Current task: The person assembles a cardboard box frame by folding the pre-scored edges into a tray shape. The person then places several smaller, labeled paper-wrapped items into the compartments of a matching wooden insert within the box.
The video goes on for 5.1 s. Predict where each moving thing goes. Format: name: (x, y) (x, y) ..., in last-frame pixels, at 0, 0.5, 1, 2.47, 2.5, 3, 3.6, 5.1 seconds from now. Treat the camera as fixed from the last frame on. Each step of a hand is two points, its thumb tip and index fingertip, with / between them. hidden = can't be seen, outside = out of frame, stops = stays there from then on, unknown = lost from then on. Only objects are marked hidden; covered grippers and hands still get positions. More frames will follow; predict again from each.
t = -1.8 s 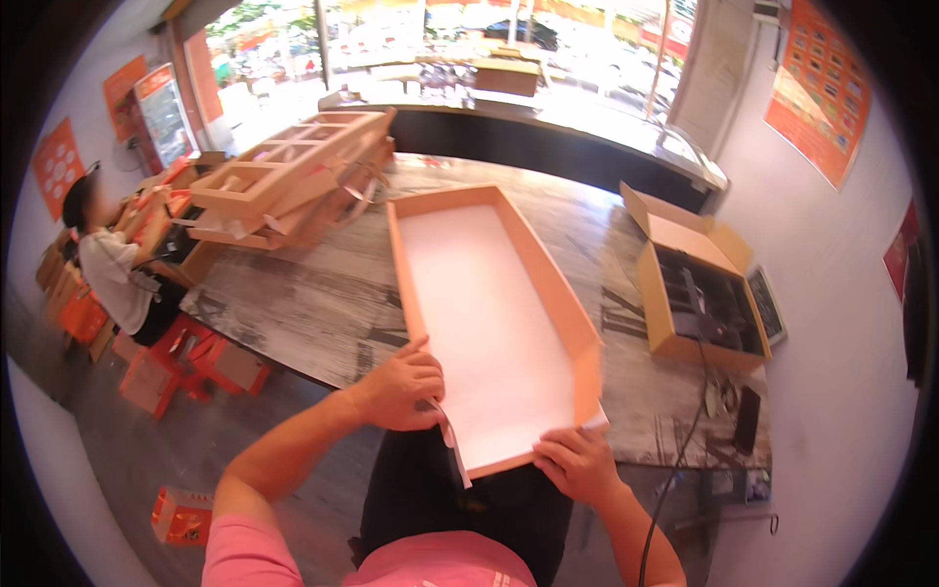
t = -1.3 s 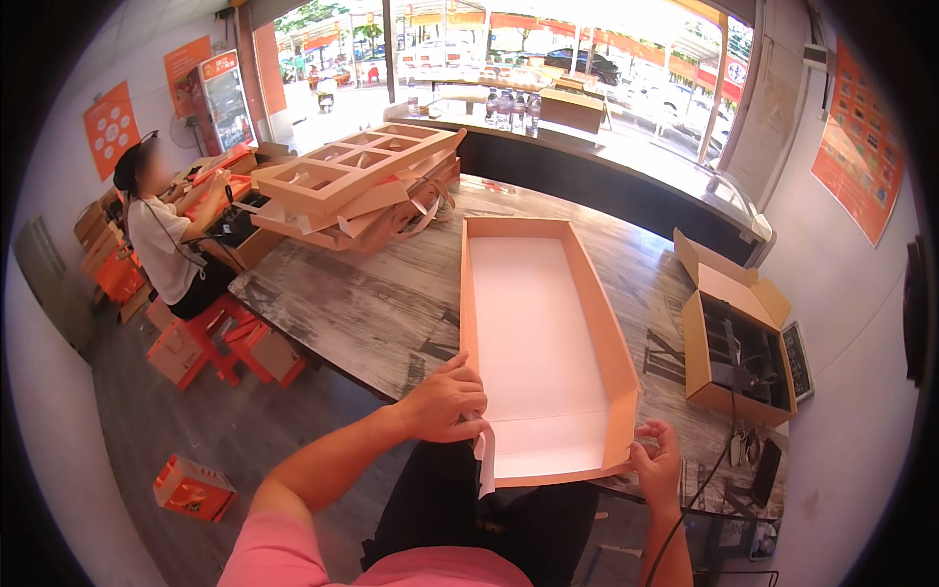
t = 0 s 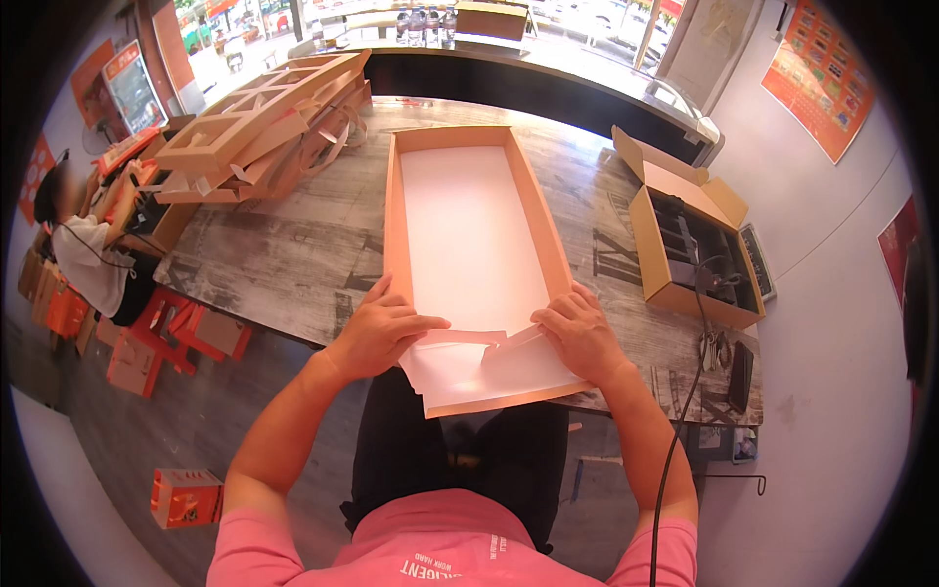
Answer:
orange cardboard tray with white base: (472, 242) (475, 242) (477, 241) (476, 235) (476, 235) (485, 233) (484, 220) (490, 230)
left hand: (420, 332)/(445, 324) (419, 335)/(445, 332) (419, 335)/(448, 335) (408, 352)/(438, 330) (407, 350)/(437, 329) (398, 354)/(428, 328) (408, 328)/(396, 324) (442, 336)/(428, 319)
right hand: (545, 326)/(540, 320) (544, 328)/(543, 325) (548, 324)/(546, 322) (589, 355)/(564, 322) (588, 358)/(563, 323) (575, 357)/(561, 336) (567, 345)/(574, 331) (557, 346)/(555, 335)

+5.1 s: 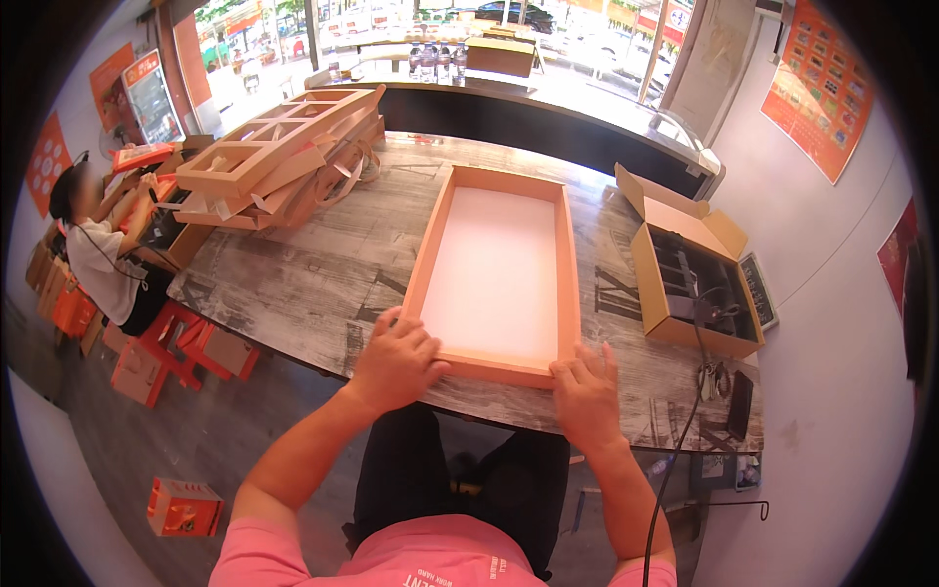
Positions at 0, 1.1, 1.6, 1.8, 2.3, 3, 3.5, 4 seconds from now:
orange cardboard tray with white base: (496, 269) (494, 263) (494, 255) (491, 259) (494, 266) (438, 345) stops
left hand: (448, 369)/(435, 352) (459, 363)/(449, 339) (419, 327)/(401, 302) (413, 322)/(397, 302) (418, 300)/(406, 278) (329, 285)/(339, 268) (501, 255)/(504, 237) (504, 249)/(521, 241)
right hand: (558, 379)/(557, 369) (531, 372)/(537, 354) (536, 365)/(562, 330) (539, 363)/(564, 333) (561, 358)/(567, 346) (588, 350)/(605, 336) (571, 353)/(571, 337) (571, 355)/(570, 339)

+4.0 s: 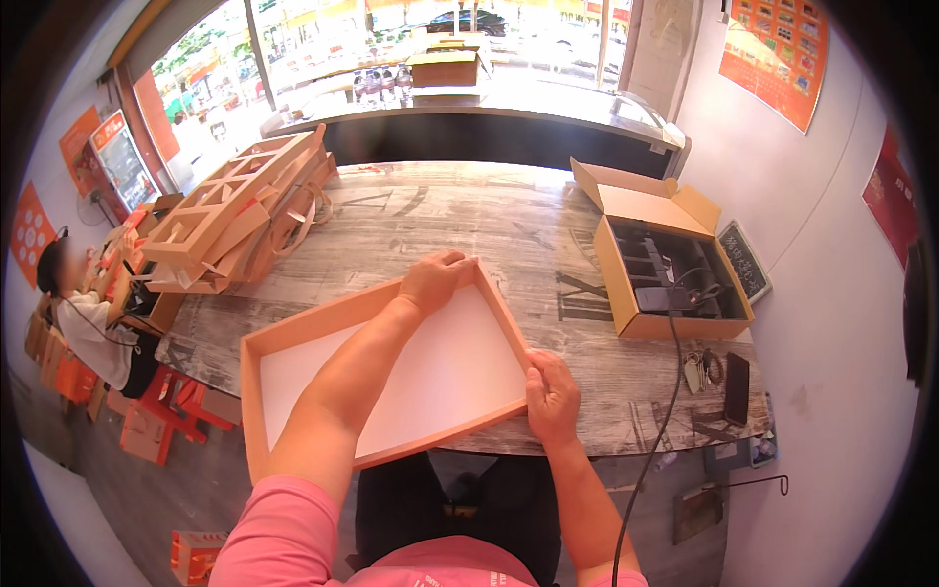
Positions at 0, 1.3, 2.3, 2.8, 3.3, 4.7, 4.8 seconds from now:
orange cardboard tray with white base: (399, 373) (416, 326) (429, 312) (430, 310) (432, 311) stops
six-compartment divider insert: (227, 189) (227, 189) (226, 188) (228, 186) (275, 97) (441, 308) (438, 307)
left hand: (459, 270)/(475, 260) (392, 394)/(392, 383) (234, 217)/(218, 198) (226, 217)/(216, 204) (220, 189)/(222, 159) (354, 356)/(360, 334) (353, 363)/(357, 339)
right hand: (534, 371)/(532, 355) (556, 372)/(562, 366) (551, 366)/(564, 358) (547, 365)/(561, 357) (559, 360)/(571, 350) (567, 358)/(581, 344) (568, 358)/(582, 344)

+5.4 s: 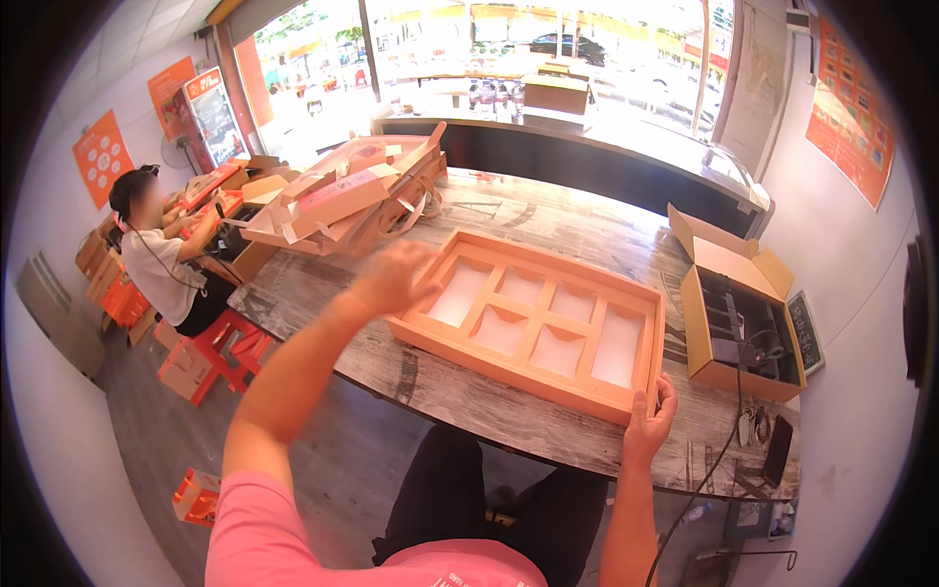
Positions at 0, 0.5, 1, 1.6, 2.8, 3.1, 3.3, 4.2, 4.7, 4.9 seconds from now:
orange cardboard tray with white base: (534, 321) (534, 321) (531, 318) (538, 308) (545, 287) stops
six-compartment divider insert: (534, 318) (534, 318) (532, 316) (540, 304) (547, 282) stops
small oblong carton with red labels: (340, 198) (356, 188) (351, 157) (400, 113) (545, 396) (547, 401) (549, 401) (540, 398) stops
left hand: (433, 286)/(435, 254) (339, 217)/(334, 199) (328, 175)/(327, 160) (368, 138)/(361, 105) (528, 384)/(535, 326) (533, 382)/(542, 350) (533, 385)/(541, 352) (529, 365)/(535, 347) (528, 363)/(529, 336) (528, 366)/(533, 338)
right hand: (641, 391)/(655, 380) (627, 394)/(651, 384) (595, 404)/(602, 399) (614, 391)/(610, 377) (561, 393)/(581, 344) (557, 393)/(576, 344) (561, 391)/(573, 346) (566, 381)/(575, 354) (571, 377)/(587, 356) (569, 378)/(587, 355)

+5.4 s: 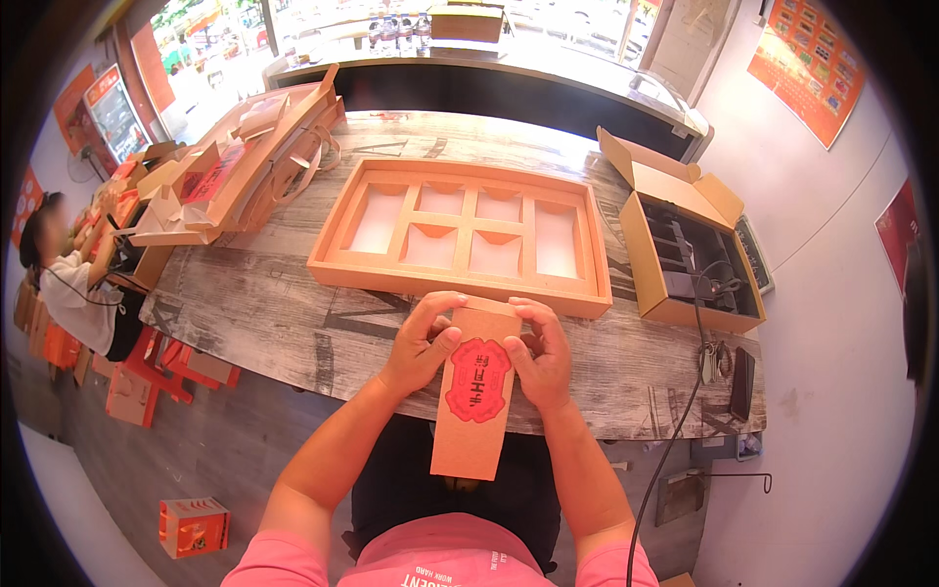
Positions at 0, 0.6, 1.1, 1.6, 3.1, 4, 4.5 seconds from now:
small oblong carton with red labels: (475, 387) (475, 388) (491, 394) (512, 312) (500, 327) (499, 325) (468, 312)
left hand: (457, 331)/(462, 302) (459, 332)/(460, 298) (462, 336)/(467, 307) (475, 361)/(469, 314) (486, 297)/(477, 275) (489, 320)/(487, 304) (449, 307)/(443, 287)
right hand: (502, 338)/(517, 309) (501, 341)/(518, 315) (519, 326)/(519, 315) (546, 324)/(533, 305) (521, 343)/(543, 297) (522, 337)/(541, 294) (481, 352)/(507, 295)

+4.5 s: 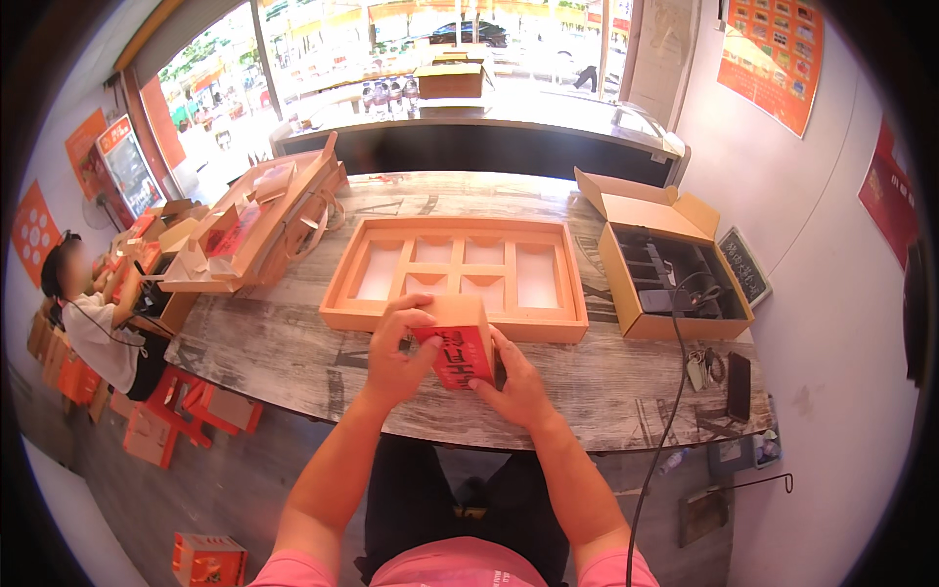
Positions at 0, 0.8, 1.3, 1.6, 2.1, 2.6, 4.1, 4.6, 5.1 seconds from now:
small oblong carton with red labels: (456, 343) (465, 373) (419, 316) (359, 264) (375, 263) (377, 258) (376, 266) stops
left hand: (438, 338)/(431, 321) (414, 403)/(425, 373) (382, 374)/(373, 334) (352, 298)/(334, 269) (378, 285)/(357, 265) (383, 282)/(358, 274) (379, 288)/(369, 265) (310, 241)/(296, 216) (301, 232)/(278, 198)
right hand: (474, 381)/(493, 328) (507, 348)/(509, 339) (516, 340)/(532, 316) (503, 349)/(517, 317) (500, 357)/(515, 323) stops

